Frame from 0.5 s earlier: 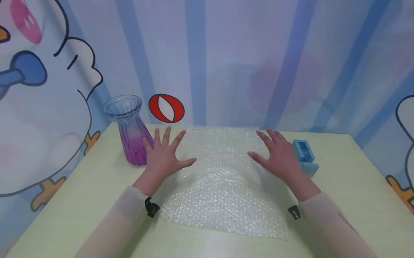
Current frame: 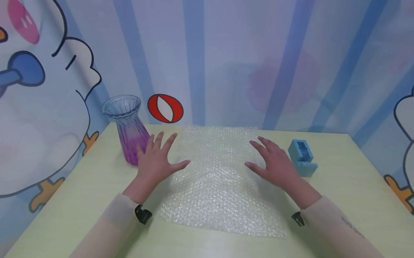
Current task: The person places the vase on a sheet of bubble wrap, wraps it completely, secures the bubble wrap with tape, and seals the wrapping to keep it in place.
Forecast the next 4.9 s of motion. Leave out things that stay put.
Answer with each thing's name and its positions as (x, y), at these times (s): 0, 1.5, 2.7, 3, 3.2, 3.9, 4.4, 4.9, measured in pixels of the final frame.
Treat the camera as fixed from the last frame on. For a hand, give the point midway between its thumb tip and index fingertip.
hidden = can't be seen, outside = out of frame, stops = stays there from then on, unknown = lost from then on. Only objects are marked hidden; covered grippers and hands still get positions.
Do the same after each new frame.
left hand: (183, 146) (158, 147) (131, 134) (130, 133) (130, 133) (134, 133) (138, 134) unknown
right hand: (246, 151) (239, 163) (230, 157) stops

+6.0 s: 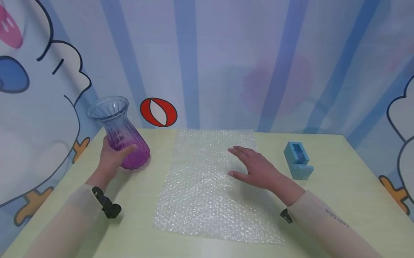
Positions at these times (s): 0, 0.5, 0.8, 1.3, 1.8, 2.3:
purple and blue glass vase: (121, 135) (118, 132) (120, 130) (124, 126) (136, 125) (152, 130)
left hand: (128, 137) (125, 135) (125, 134) (128, 131) (138, 131) (148, 136)
right hand: (228, 159) (231, 154) (233, 149) (235, 141) (235, 132) (230, 132)

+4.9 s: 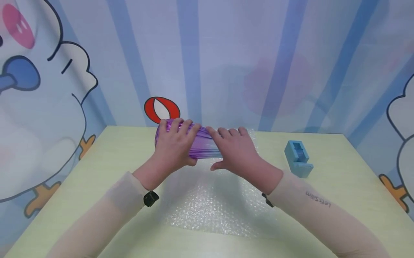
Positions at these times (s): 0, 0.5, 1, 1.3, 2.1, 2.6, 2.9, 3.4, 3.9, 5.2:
purple and blue glass vase: (200, 143) (207, 148) (212, 155) (213, 164) (215, 183) (215, 186) stops
left hand: (198, 142) (205, 148) (209, 155) (210, 163) (210, 179) (211, 182) (210, 182) (211, 183) (211, 183) (202, 217)
right hand: (209, 148) (219, 148) (225, 155) (227, 163) (227, 181) (226, 184) stops

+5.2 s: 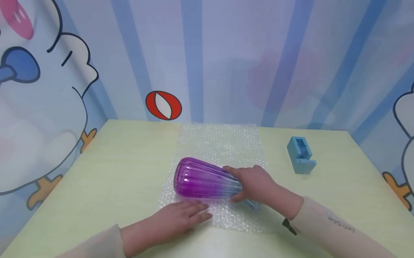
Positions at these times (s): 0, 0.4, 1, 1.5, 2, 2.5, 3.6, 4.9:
purple and blue glass vase: (214, 183) (214, 183) (215, 182) (216, 181) (217, 179) stops
clear bubble wrap sheet: (219, 175) (219, 175) (219, 171) (219, 168) (219, 166) (219, 166) (219, 163) (221, 166)
left hand: (203, 212) (207, 213) (208, 199) (211, 184) (213, 175) (212, 173) (212, 169) (216, 175)
right hand: (226, 181) (226, 181) (227, 181) (227, 179) (231, 181) (244, 184) (234, 177) (233, 178)

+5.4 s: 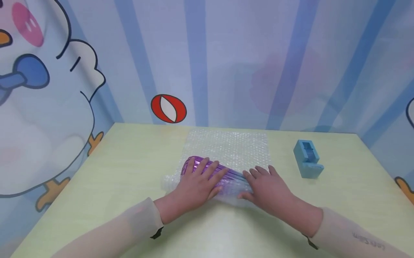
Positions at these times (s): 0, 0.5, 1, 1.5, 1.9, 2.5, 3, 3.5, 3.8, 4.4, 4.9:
left hand: (223, 175) (222, 175) (222, 180) (215, 181) (214, 180) (212, 177) (210, 180) (213, 175) (213, 170) (213, 165) (211, 164)
right hand: (238, 181) (232, 182) (248, 189) (247, 191) (246, 193) (247, 194) (247, 194) (247, 189) (248, 184) (238, 175) (233, 175)

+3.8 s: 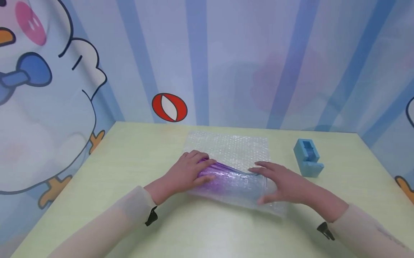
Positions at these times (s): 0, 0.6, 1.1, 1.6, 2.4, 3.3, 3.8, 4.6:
right hand: (249, 183) (238, 174) (234, 174) (235, 169) (235, 163) (240, 170) (242, 186) (245, 181)

